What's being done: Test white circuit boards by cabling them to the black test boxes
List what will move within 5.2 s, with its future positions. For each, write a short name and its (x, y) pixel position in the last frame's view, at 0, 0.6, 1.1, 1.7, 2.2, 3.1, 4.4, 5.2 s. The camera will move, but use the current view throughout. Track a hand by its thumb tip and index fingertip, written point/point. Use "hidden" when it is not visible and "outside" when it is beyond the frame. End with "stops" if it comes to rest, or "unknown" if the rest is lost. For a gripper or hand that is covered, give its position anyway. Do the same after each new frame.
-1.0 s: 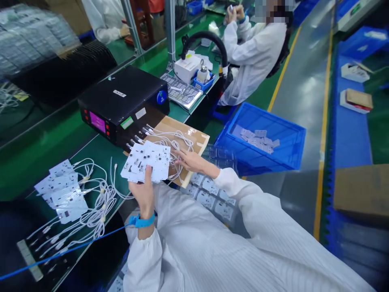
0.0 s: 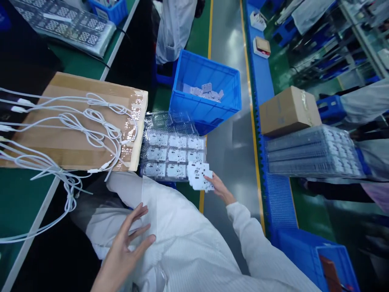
stack of white circuit boards: (199, 176) (196, 162) (164, 171) (154, 172) (154, 173) (151, 172) (169, 173) (176, 172)
left hand: (152, 231)/(142, 203) (148, 232)/(139, 206) (139, 236)/(132, 210) (140, 239)/(134, 213) (141, 240)/(135, 214) (144, 239)/(139, 215) (139, 238)/(135, 215) (139, 234)/(136, 212)
right hand: (202, 176)/(204, 173) (199, 161)/(203, 155) (165, 168)/(170, 163) (156, 171)/(165, 166) (156, 174)/(168, 168) (151, 177)/(161, 167) (170, 172)/(175, 170) (180, 172)/(185, 168)

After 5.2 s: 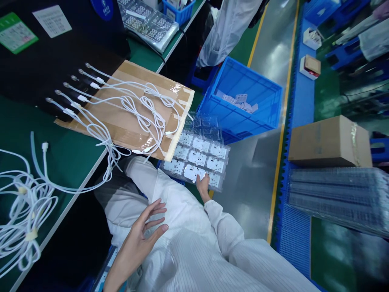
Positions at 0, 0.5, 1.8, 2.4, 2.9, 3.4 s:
stack of white circuit boards: (194, 173) (195, 174) (211, 177) stops
clear plastic tray lid: (204, 129) (204, 129) (204, 129) (204, 129) (198, 159) (196, 160)
left hand: (165, 220)/(161, 200) (164, 219)/(161, 198) (161, 222)/(158, 200) (157, 224)/(154, 203) (162, 220)/(158, 200) (161, 224)/(157, 202)
right hand: (198, 174)/(203, 172) (198, 176)/(205, 173) (209, 172)/(214, 167) (198, 165)/(198, 163) (196, 185)/(196, 181) (193, 180)/(196, 176)

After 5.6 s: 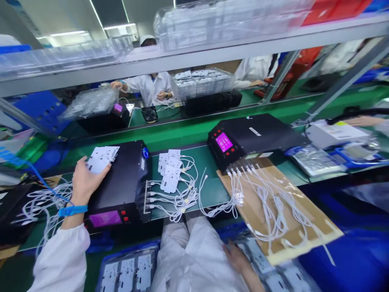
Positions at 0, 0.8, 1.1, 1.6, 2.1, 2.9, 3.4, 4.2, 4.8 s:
white circuit board: (101, 159) (175, 181) (181, 183) (189, 181) (188, 181) (189, 183) (197, 188) (201, 188) (205, 184)
white test cable: (217, 211) (208, 203) (214, 212) (216, 211) (216, 212) (216, 215) (211, 217) stops
left hand: (111, 166)/(86, 157) (181, 200)/(158, 177) (188, 196)/(167, 177) (193, 193)/(174, 174) (192, 192)/(175, 173) (193, 196)/(181, 176) (194, 200)/(193, 179) (195, 200)/(198, 182) (196, 194)/(203, 181)

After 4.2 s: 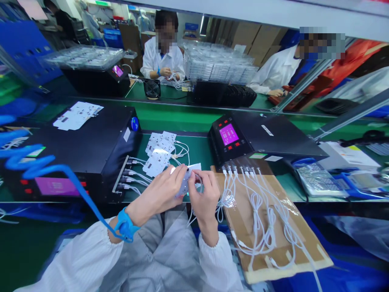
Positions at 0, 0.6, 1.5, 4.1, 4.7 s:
white circuit board: (190, 176) (195, 172) (198, 167) (207, 174) (207, 174)
white circuit board: hidden hidden (172, 157) hidden (196, 198)
left hand: (179, 189)/(188, 169) (182, 182)/(193, 169) (176, 167)/(196, 149) unknown
right hand: (194, 174)/(191, 173) (198, 172)/(195, 171) (213, 167)/(211, 165) (255, 238)/(247, 228) (254, 240)/(244, 232)

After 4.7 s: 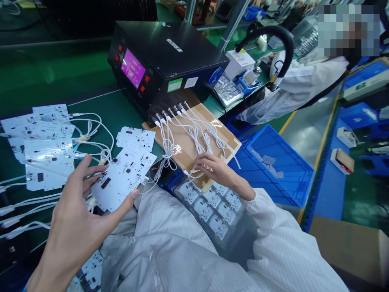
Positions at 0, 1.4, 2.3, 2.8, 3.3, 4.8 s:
white circuit board: (123, 178) (155, 162) (160, 159) (166, 172) (165, 169) (175, 160)
white test cable: (198, 150) (190, 146) (189, 146) (188, 137) (188, 137) (194, 149)
left hand: (137, 194)/(88, 150) (166, 172)/(141, 147) (169, 171)/(146, 145) (166, 166)/(162, 154) (168, 164)/(167, 155) (174, 159)/(171, 146)
right hand: (199, 168)/(191, 167) (185, 171)/(176, 163) (194, 160)/(185, 160) (173, 158)/(168, 157) (175, 158)/(171, 155) (195, 171)/(191, 169)

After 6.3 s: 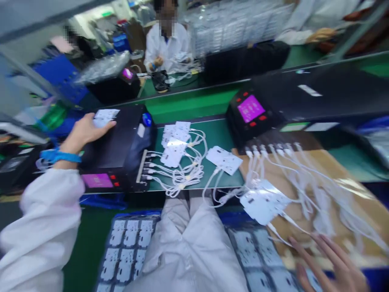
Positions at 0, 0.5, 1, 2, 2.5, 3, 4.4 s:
small stack of white circuit boards: hidden hidden hidden (246, 213) (262, 210) (259, 207) (265, 214)
white test cable: (322, 207) (322, 207) (322, 207) (326, 226) (348, 223) (337, 224) (333, 222)

